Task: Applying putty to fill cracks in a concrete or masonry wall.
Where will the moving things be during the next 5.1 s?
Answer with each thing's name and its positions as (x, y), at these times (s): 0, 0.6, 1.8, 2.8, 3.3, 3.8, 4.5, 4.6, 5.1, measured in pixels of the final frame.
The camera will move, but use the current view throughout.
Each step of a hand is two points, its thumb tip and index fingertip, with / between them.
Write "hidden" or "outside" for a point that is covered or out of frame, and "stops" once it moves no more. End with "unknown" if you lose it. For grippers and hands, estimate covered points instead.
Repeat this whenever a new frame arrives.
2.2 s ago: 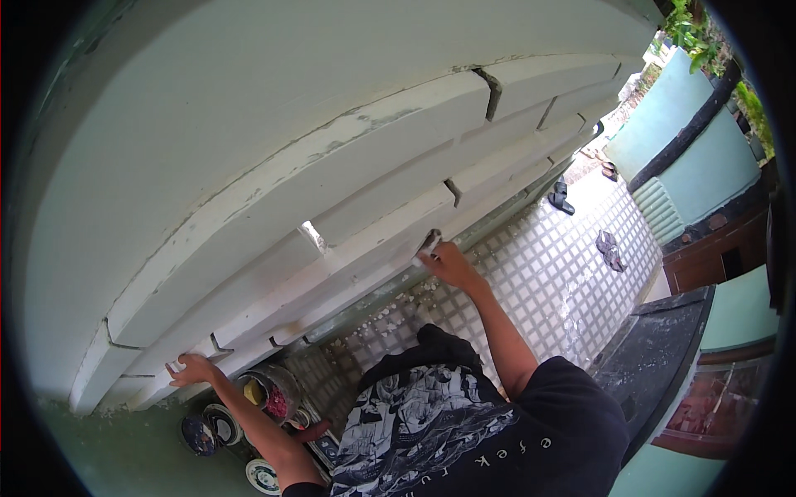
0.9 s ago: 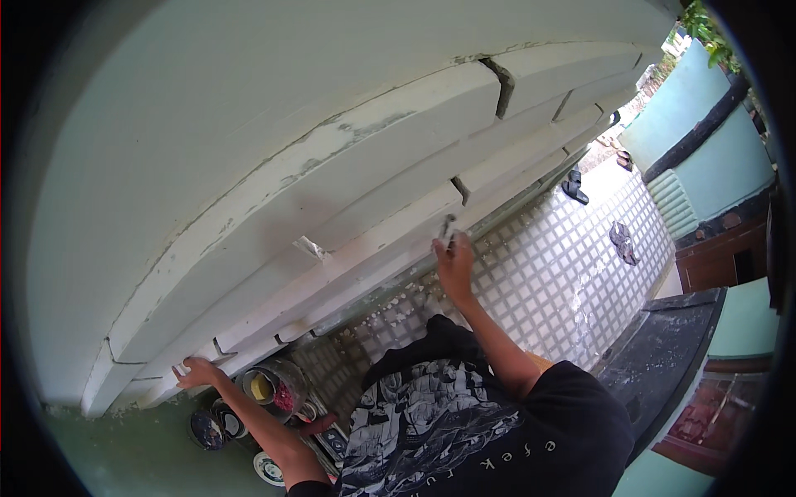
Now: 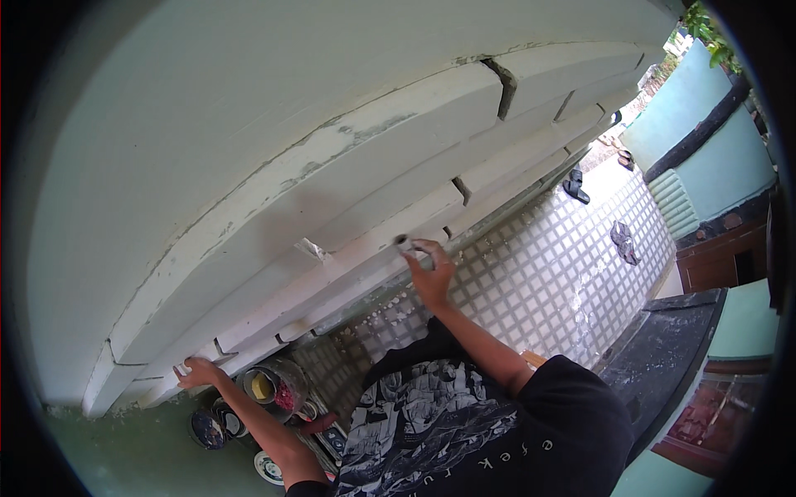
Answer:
folded sandpaper strip: (404, 245) (467, 211) (454, 229) (416, 256) (335, 302) (266, 345) (434, 243) (446, 233) (449, 235)
crumpled sandpaper wad: (423, 257) (475, 224) hidden hidden hidden hidden hidden hidden hidden
right hand: (409, 251)/(419, 244) (464, 219)/(470, 219) (448, 234)/(444, 224) (412, 262)/(412, 249) (323, 312)/(326, 306) (262, 354)/(266, 349) (419, 252)/(424, 236) (437, 240)/(440, 226) (447, 235)/(445, 223)

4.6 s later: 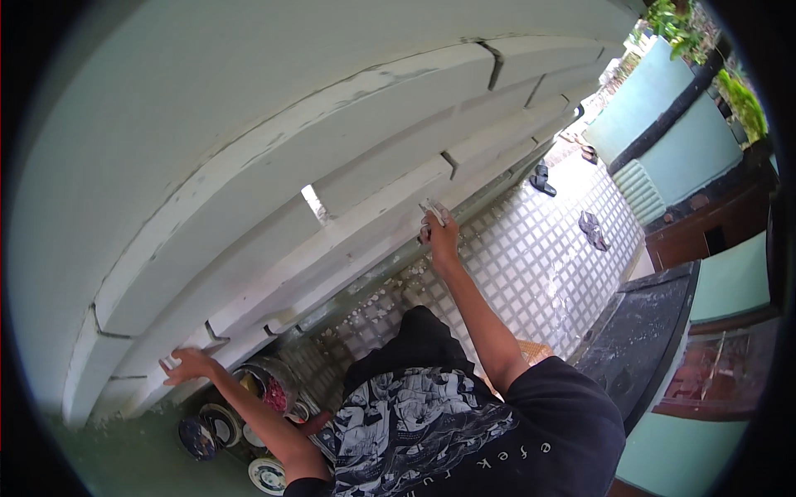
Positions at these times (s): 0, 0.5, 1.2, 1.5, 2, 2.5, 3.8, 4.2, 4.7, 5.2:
folded sandpaper strip: (433, 209) (436, 211) (461, 197) (442, 211) (449, 204) (441, 208) (274, 320) (267, 321) (421, 226) (442, 210)
right hand: (426, 215)/(427, 204) (435, 210)/(431, 201) (459, 199)/(456, 193) (443, 210)/(438, 207) (442, 207)/(437, 202) (435, 210)/(431, 207) (268, 330)/(268, 322) (264, 333)/(263, 329) (416, 225)/(414, 226) (444, 207)/(438, 206)

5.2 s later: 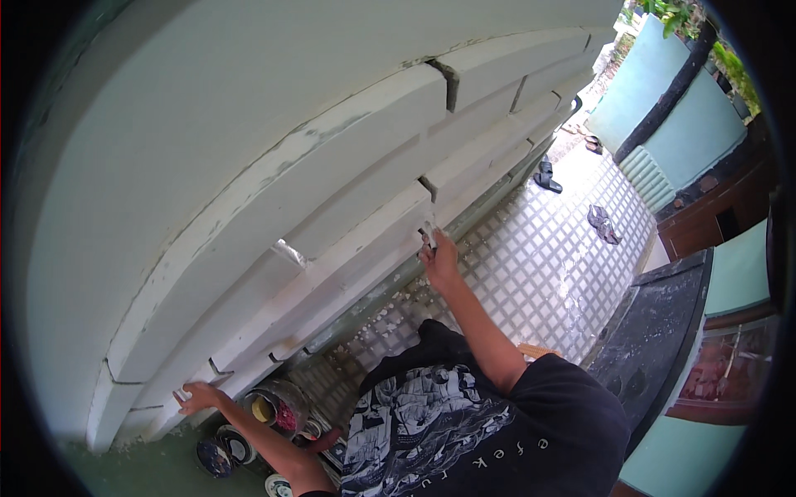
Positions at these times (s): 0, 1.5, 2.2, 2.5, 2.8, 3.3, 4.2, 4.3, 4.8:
folded sandpaper strip: (430, 232) (384, 240) (377, 249) (390, 240) (429, 255) (404, 250) (386, 263) (395, 262) (348, 294)
left hand: (179, 387)/(173, 393) (239, 356)/(218, 351) (261, 349)/(238, 342) (260, 351)/(237, 343) (262, 350)/(239, 342) (262, 350)/(238, 342) (262, 351)/(240, 343) (262, 350)/(240, 342) (271, 353)/(242, 346)
right hand: (432, 229)/(425, 228) (389, 262)/(383, 235) (402, 258)/(395, 233) (406, 256)/(400, 233) (431, 250)/(433, 243) (414, 246)/(411, 246) (397, 259)/(389, 257) (396, 258)/(387, 257) (344, 296)/(342, 298)

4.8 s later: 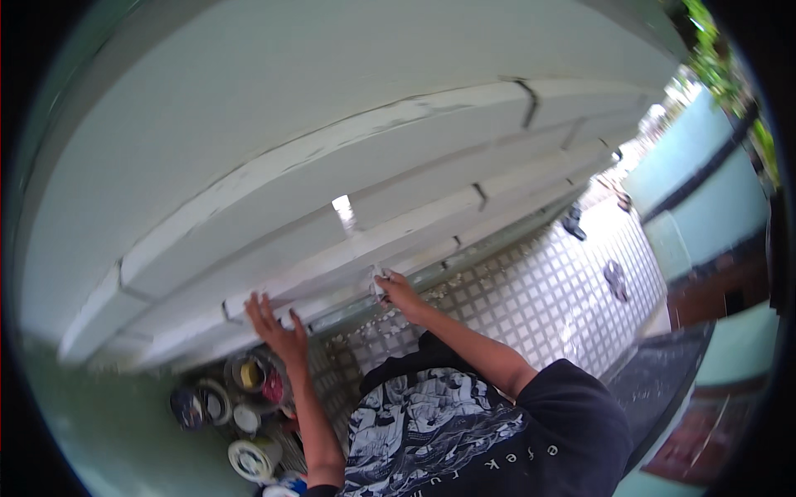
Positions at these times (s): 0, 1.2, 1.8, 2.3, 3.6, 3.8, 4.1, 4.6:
folded sandpaper strip: (378, 277) (280, 353) (211, 317) (205, 319) (155, 343) (139, 349) (121, 364) (159, 343)
crumpled sandpaper wad: (378, 291) (308, 352) (378, 309) (403, 295) (427, 342) (431, 349) hidden hidden
left hand: (288, 313)/(262, 298) (280, 358)/(277, 348) (218, 333)/(206, 321) (216, 327)/(204, 321) (154, 353)/(149, 347) (140, 359)/(135, 353) (127, 370)/(123, 365) (164, 348)/(164, 345)
right hand: (374, 277)/(370, 280) (306, 363)/(301, 361) (371, 310)/(367, 313) (396, 295)/(393, 299) (435, 338)/(437, 338) (424, 355)/(424, 356) (431, 372)/(432, 373) (414, 363)/(415, 357)

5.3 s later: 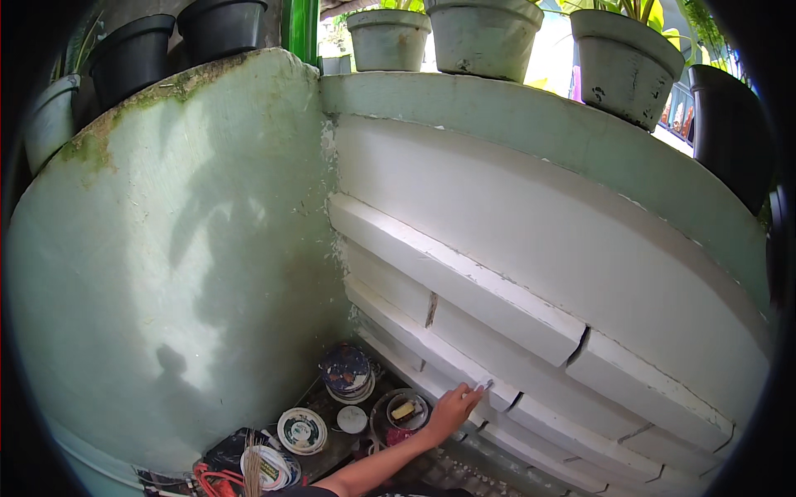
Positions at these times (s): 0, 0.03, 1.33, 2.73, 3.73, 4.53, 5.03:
folded sandpaper strip: (486, 385) (486, 384) (446, 346) (406, 334) (460, 370) (354, 289) (394, 311)
left hand: (468, 391)/(469, 382) (469, 392)/(471, 383) (432, 359)/(429, 354) (406, 344)/(399, 342) (441, 403)/(452, 379) (282, 256)/(276, 230) (280, 255)/(272, 229)
right hand: (472, 487)/(474, 483) (472, 486)/(474, 482) outside outside (453, 387)/(464, 374) (360, 307)/(361, 288) (395, 326)/(389, 304)

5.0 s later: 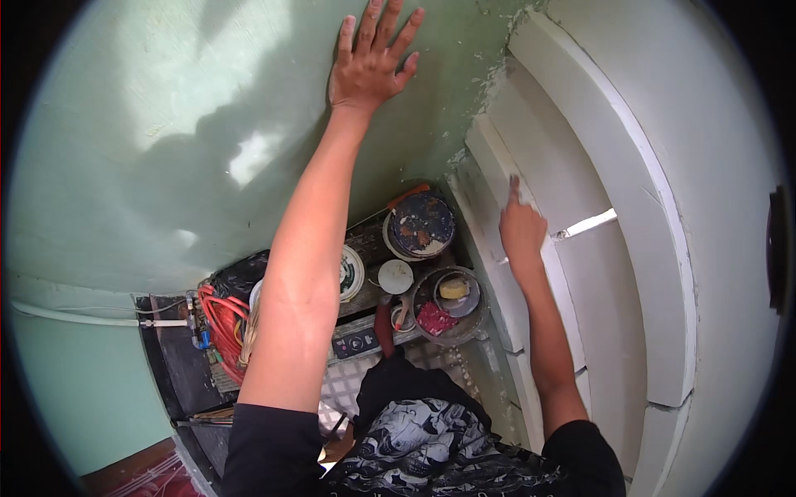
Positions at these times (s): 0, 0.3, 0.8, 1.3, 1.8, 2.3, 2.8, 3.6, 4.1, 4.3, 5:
folded sandpaper strip: (520, 190) (514, 182) (486, 126) (489, 134) (494, 314) (526, 352) (527, 341) (469, 186) (464, 206) (519, 280) (568, 425)
right hand: (513, 208)/(517, 178) (499, 198)/(508, 179) (491, 151)/(490, 126) (486, 155)/(486, 135) (495, 326)/(496, 313) (536, 350)/(530, 347) (535, 335)/(530, 337) (471, 179)/(468, 182) (464, 221)/(463, 223) (509, 296)/(529, 278) (553, 428)/(575, 423)

